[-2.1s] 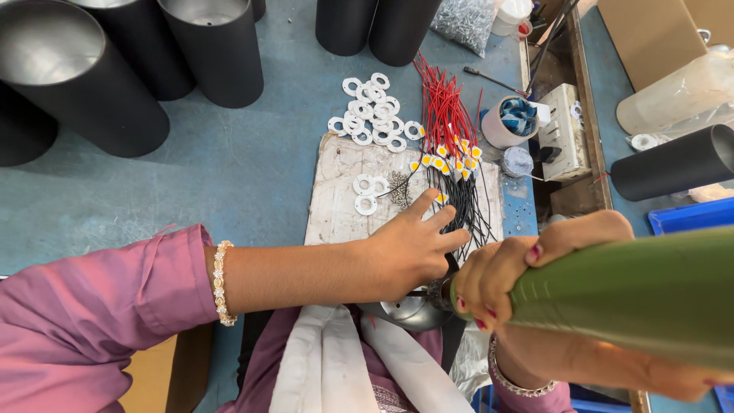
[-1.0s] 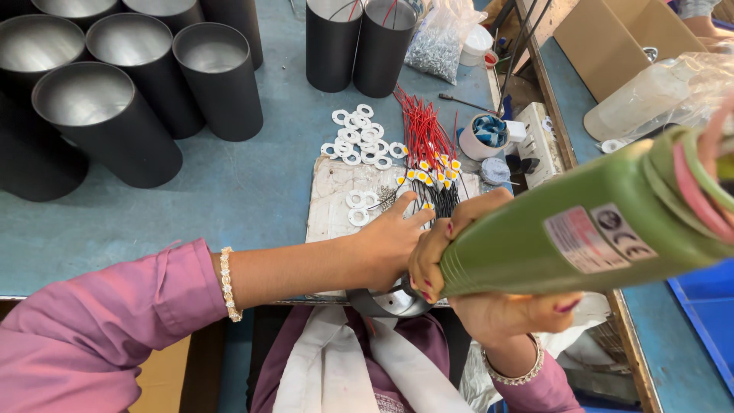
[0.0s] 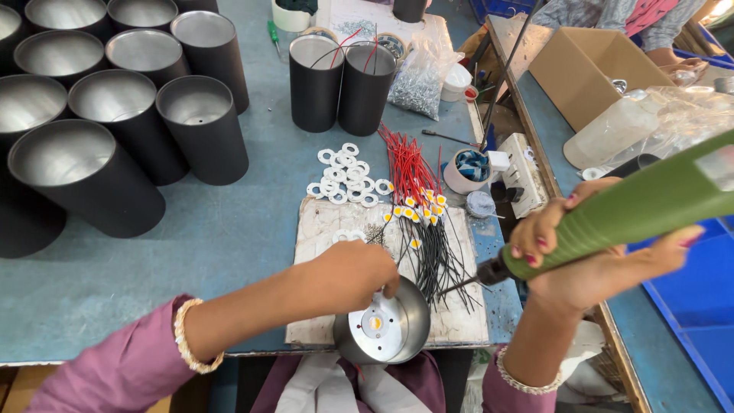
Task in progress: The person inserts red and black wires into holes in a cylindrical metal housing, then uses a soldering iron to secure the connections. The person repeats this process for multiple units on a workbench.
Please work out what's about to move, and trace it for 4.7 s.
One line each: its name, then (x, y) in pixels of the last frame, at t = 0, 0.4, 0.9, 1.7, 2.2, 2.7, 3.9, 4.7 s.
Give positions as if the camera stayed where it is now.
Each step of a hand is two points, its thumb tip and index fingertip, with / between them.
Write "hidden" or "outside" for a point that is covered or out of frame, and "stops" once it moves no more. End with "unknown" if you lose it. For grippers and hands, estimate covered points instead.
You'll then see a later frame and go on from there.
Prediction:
green electric screwdriver: (614, 215) (595, 203) (605, 259) (628, 305) (619, 372) (611, 373) (612, 317) (583, 265)
black cylindrical metal housing: (382, 322) (372, 297) (372, 297) (372, 297) (372, 297) (372, 297) (382, 308) (404, 317)
small screw: hidden hidden hidden hidden hidden (390, 384) (405, 318) hidden
left hand: (368, 303)/(389, 297) (368, 248)/(384, 250) (358, 220)/(354, 217) (360, 198)/(362, 196) (345, 378)/(354, 382) (381, 391)/(386, 377) (377, 363)/(374, 275) (380, 327)/(384, 300)
right hand: (703, 258)/(571, 225) (657, 232)/(542, 212) (690, 294)/(575, 253) outside/(602, 302) (702, 390)/(639, 341) (704, 412)/(610, 338) (718, 350)/(671, 337) (705, 324)/(563, 248)

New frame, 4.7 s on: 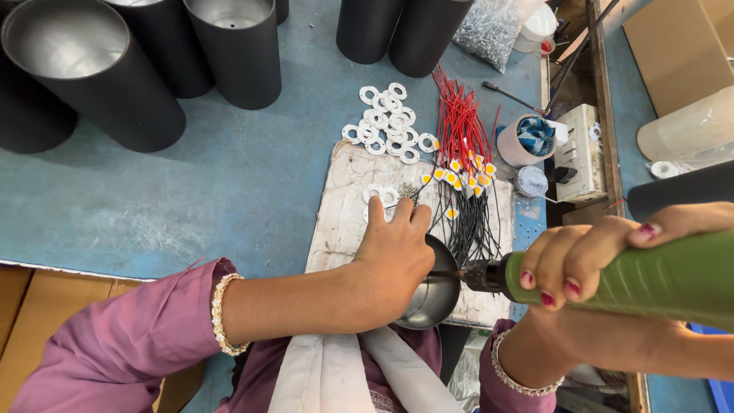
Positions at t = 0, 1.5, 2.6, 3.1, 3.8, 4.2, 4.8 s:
green electric screwdriver: (642, 276) (603, 215) (628, 201) (631, 264) (615, 268) (609, 280) (597, 233)
black cylindrical metal housing: (422, 287) (423, 284) (405, 273) (404, 287) (404, 288) (402, 288) (400, 280)
left hand: (393, 287)/(401, 262) (399, 281)/(406, 266) (399, 231)/(406, 228) (386, 252)/(398, 253) (393, 249)/(396, 256) (394, 250)/(396, 256) (392, 234)/(398, 227)
right hand: outside/(627, 254) (730, 322)/(550, 201) (523, 206)/(545, 204) (499, 259)/(528, 242) (495, 263)/(525, 246) (480, 250)/(516, 247) (455, 226)/(476, 226)

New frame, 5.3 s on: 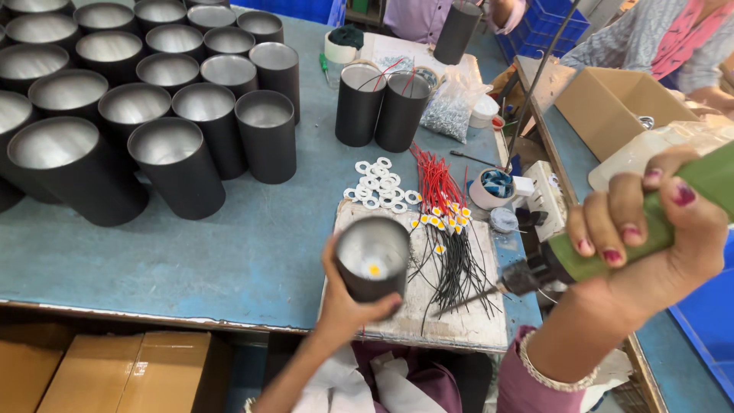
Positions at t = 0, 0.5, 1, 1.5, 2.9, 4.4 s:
green electric screwdriver: (637, 224) (622, 265) (681, 226) stops
black cylindrical metal housing: (373, 259) (346, 111) (328, 111) stops
black cylindrical metal housing: (266, 135) (266, 135) (266, 135) (317, 185) (403, 294) (404, 294)
left hand: (397, 300)/(336, 234) (374, 131)/(320, 69) (331, 130)/(322, 77) (290, 224)/(311, 220) (422, 342)/(365, 273) (449, 238)/(451, 225)
right hand: (679, 195)/(646, 207) (573, 287)/(585, 255) (613, 302)/(655, 297) (444, 313)/(466, 286) (452, 269)/(458, 268) (568, 258)/(578, 249)

